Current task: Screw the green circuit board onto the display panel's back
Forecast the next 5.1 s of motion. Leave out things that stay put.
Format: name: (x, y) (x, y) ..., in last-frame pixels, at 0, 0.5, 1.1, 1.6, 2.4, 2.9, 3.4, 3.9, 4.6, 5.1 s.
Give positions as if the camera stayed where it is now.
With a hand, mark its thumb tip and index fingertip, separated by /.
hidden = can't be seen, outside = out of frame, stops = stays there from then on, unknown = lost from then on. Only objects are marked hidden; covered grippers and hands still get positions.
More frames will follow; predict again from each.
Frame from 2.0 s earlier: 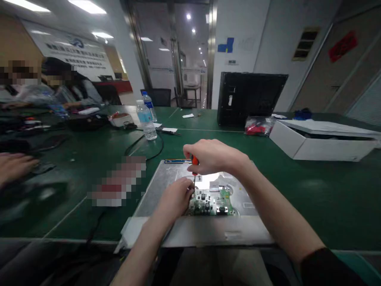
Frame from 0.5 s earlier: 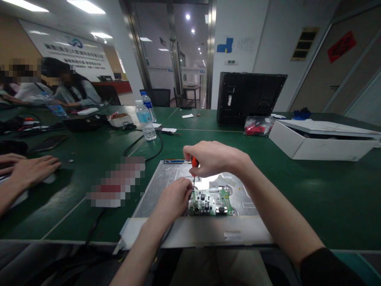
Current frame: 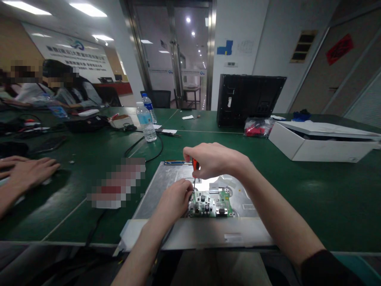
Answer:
right hand: (195, 174)/(188, 164) (197, 173)/(186, 163) (194, 168)/(188, 158) (197, 166)/(189, 158) (196, 168)/(190, 161) (195, 173)/(189, 164) (196, 169)/(190, 164) (196, 169)/(189, 165) (186, 169)/(192, 165) (186, 172)/(192, 165)

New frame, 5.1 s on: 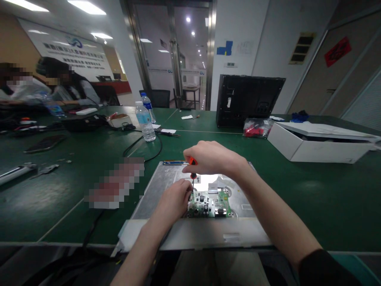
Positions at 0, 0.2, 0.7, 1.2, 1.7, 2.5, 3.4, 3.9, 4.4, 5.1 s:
right hand: (185, 172)/(190, 166) (196, 172)/(188, 166) (197, 172)/(188, 165) (182, 170)/(194, 166) (186, 169)/(190, 160) (193, 172)/(191, 165) (196, 169)/(189, 163) (192, 170)/(187, 162) (193, 169)/(187, 161) (181, 170)/(191, 167)

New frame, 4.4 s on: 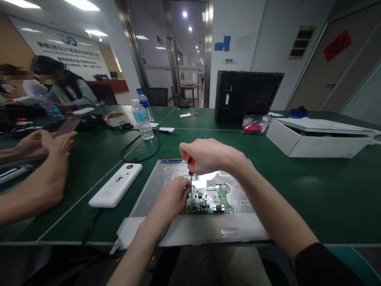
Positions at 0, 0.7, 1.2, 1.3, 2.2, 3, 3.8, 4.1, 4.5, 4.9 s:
right hand: (191, 167)/(185, 159) (179, 168)/(190, 165) (179, 171)/(184, 158) (180, 164)/(190, 161) (184, 171)/(186, 159) (181, 166)/(189, 165) (186, 171)/(184, 160) (184, 165)/(189, 165) (180, 167)/(189, 162) (180, 171)/(186, 162)

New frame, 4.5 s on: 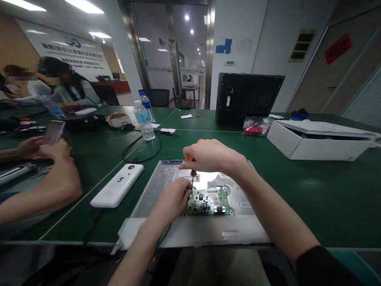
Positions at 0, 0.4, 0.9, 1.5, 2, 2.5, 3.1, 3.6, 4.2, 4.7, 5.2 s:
right hand: (181, 169)/(190, 164) (181, 172)/(187, 163) (184, 168)/(188, 162) (191, 164)/(187, 161) (188, 165)/(187, 161) (189, 166)/(186, 162) (191, 167)/(185, 162) (191, 169)/(184, 161) (181, 169)/(188, 162) (183, 170)/(189, 164) (190, 168)/(185, 161)

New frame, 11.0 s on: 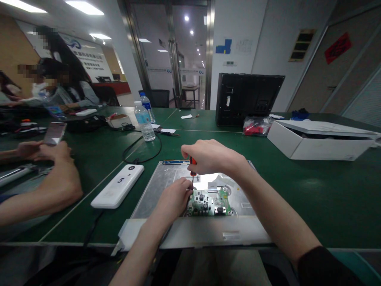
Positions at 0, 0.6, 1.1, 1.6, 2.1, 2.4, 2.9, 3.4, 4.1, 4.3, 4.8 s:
orange-handled screwdriver: (193, 171) (193, 171) (193, 171) (193, 171) (194, 170) (195, 169) (195, 169) (195, 169) (229, 156) (229, 160) (226, 161)
left hand: (188, 191)/(192, 193) (188, 191)/(191, 194) (188, 191)/(191, 194) (189, 191)/(191, 193) (188, 191)/(191, 193) (189, 191)/(191, 193) (188, 191)/(191, 193) (185, 190)/(191, 192) (178, 184)/(183, 183) (176, 180)/(179, 182) (146, 184)/(147, 187)
right hand: (193, 165)/(187, 160) (195, 167)/(187, 161) (193, 166)/(187, 160) (193, 166)/(187, 160) (195, 165)/(188, 159) (195, 164)/(189, 157) (195, 164)/(189, 157) (194, 164)/(188, 158) (228, 151)/(229, 156) (229, 157)/(230, 161) (226, 158)/(227, 162)

